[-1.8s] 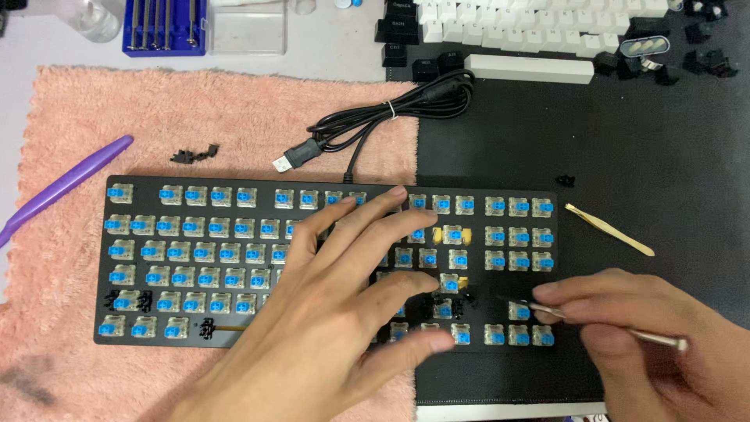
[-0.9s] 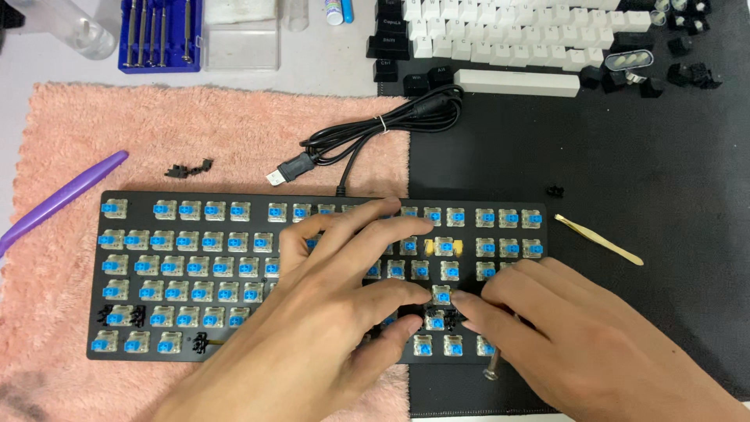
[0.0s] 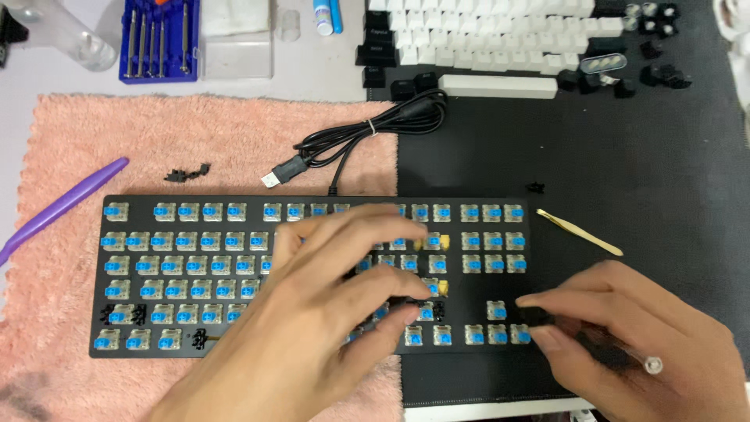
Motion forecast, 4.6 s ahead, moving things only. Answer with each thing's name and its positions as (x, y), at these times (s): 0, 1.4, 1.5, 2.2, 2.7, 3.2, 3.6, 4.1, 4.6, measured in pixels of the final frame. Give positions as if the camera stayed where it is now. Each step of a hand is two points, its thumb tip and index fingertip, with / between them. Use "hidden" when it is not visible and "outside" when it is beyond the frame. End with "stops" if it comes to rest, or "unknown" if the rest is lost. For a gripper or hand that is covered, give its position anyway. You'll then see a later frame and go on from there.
small silver precision screwdriver: (609, 345) outside outside outside outside outside (582, 395) (480, 300) (473, 313)
small black key stabilizer piece: (534, 315) outside outside outside (518, 413) (523, 407) (452, 353) (407, 329) (408, 324)
left hand: (419, 317)/(421, 301) outside outside outside (492, 420)/(506, 384) outside/(514, 397) (438, 388)/(451, 345) (396, 346)/(406, 316) (409, 352)/(417, 310)
right hand: (534, 328)/(518, 304) outside outside outside outside (536, 420)/(555, 420) (525, 355)/(520, 329) (484, 307)/(478, 294) (477, 310)/(478, 310)

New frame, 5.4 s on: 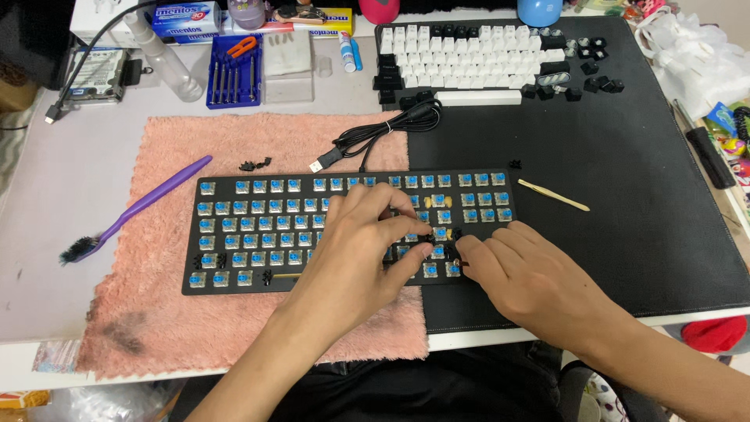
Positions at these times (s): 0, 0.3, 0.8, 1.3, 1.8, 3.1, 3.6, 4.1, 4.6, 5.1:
small silver precision screwdriver: (463, 261) (459, 259) (459, 237) (453, 234) hidden (467, 234) (465, 240) (461, 239) (465, 236) (469, 237)
left hand: (430, 253)/(431, 232) (431, 246)/(434, 232) (426, 237)/(427, 234) (426, 240)/(433, 230) (425, 240)/(434, 228) (429, 248)/(435, 226) (430, 240)/(435, 231) (417, 250)/(429, 237) (422, 248)/(436, 223) (445, 260)/(446, 226)
right hand: (463, 261)/(462, 244) (464, 259)/(460, 244) (467, 252)/(466, 236) (463, 250)/(482, 243) (475, 241)/(467, 242) (466, 248)/(467, 232) (466, 248)/(469, 234) (465, 250)/(465, 236) (467, 249)/(469, 235) (468, 247)/(473, 237)

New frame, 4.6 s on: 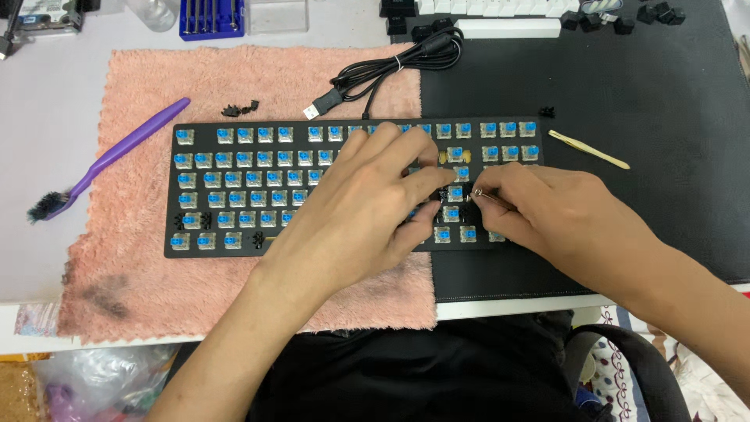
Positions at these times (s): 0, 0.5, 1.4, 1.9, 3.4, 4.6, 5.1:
small silver precision screwdriver: (483, 195) (487, 196) (514, 188) (592, 188) (591, 174) stops
gold tweezers: (588, 149) (588, 149) (588, 149) (588, 149) (599, 144) (622, 193) (611, 161)
left hand: (434, 208)/(453, 179) (461, 222)/(465, 183) (460, 220)/(474, 184) (474, 256)/(470, 175) (467, 247)/(476, 174) (464, 251)/(471, 176) (456, 257)/(467, 175)
right hand: (484, 209)/(489, 194) (486, 207)/(493, 196) (498, 201)/(492, 184) (597, 195)/(584, 171) (612, 149)/(612, 145) (588, 201)/(573, 199) (560, 197)/(545, 196)

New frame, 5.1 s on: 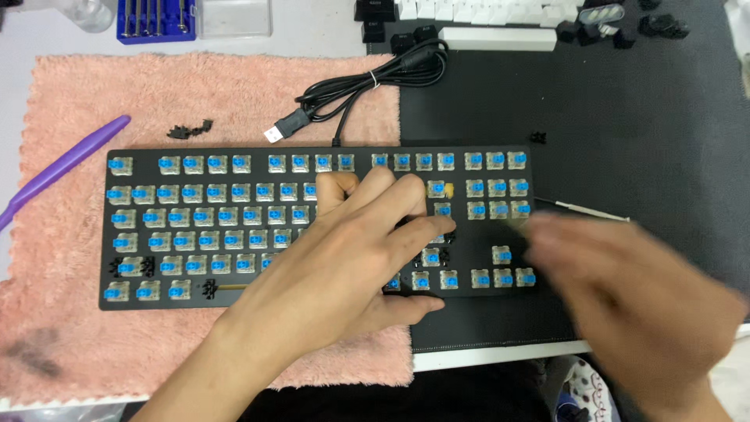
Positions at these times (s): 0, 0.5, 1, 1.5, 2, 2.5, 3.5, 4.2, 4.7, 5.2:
small silver precision screwdriver: (582, 210) (582, 210) (611, 228) (556, 317) (469, 288) (458, 290) (542, 285) (483, 300) (475, 305) (487, 296)
gold tweezers: (605, 212) (597, 177) stops
right hand: (552, 250)/(535, 248) (597, 218)/(598, 200) (628, 238)/(634, 228) (516, 310)/(518, 291) (453, 281)/(458, 276) (437, 280)/(441, 279) (520, 275)/(507, 265) (460, 278)/(452, 268) (460, 279)/(451, 261) (460, 273)/(451, 258)

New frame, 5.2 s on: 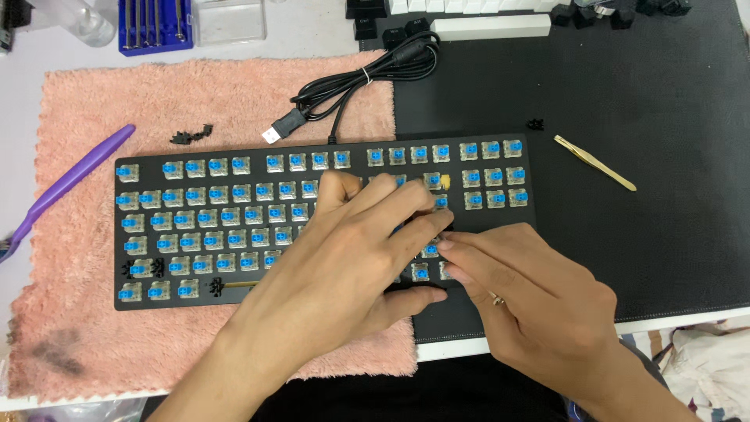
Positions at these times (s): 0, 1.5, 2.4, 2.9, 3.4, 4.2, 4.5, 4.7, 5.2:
small silver precision screwdriver: (483, 287) (613, 234) (462, 276) (441, 263) (439, 276) (596, 212) (617, 227) stops
left hand: (440, 294)/(444, 217) (444, 304)/(457, 214) (432, 304)/(442, 220) (439, 307)/(410, 263) (444, 307)/(403, 267) (446, 307)/(460, 214) stops
right hand: (456, 265)/(447, 251) (582, 230)/(584, 221) (445, 270)/(433, 256) (433, 267)/(423, 264) (478, 271)/(458, 291) (597, 211)/(598, 194) (611, 178)/(615, 155) (611, 169)/(611, 167) (606, 179)/(610, 165)

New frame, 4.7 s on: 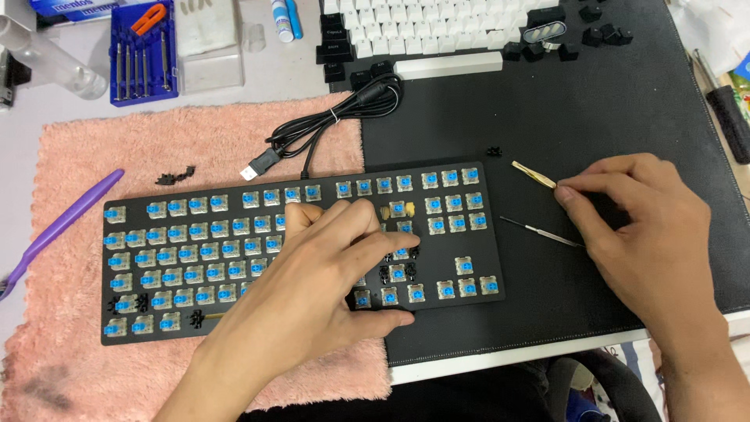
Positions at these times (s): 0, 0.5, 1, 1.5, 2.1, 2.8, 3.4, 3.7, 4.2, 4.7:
left hand: (410, 326)/(415, 245) (407, 330)/(414, 241) (404, 330)/(411, 232) (400, 326)/(392, 243) (397, 326)/(389, 238) (396, 325)/(380, 245) (394, 329)/(380, 240) (387, 313)/(380, 242) (385, 330)/(379, 243) (385, 325)/(379, 240)
right hand: (564, 191)/(564, 189) (561, 200)/(563, 187) (427, 266)/(411, 233) (412, 260)/(407, 242) (410, 256)/(401, 242) (410, 259)/(411, 242) (415, 264)/(409, 248) (429, 263)/(409, 244) (424, 261)/(412, 240) (420, 259)/(418, 243)

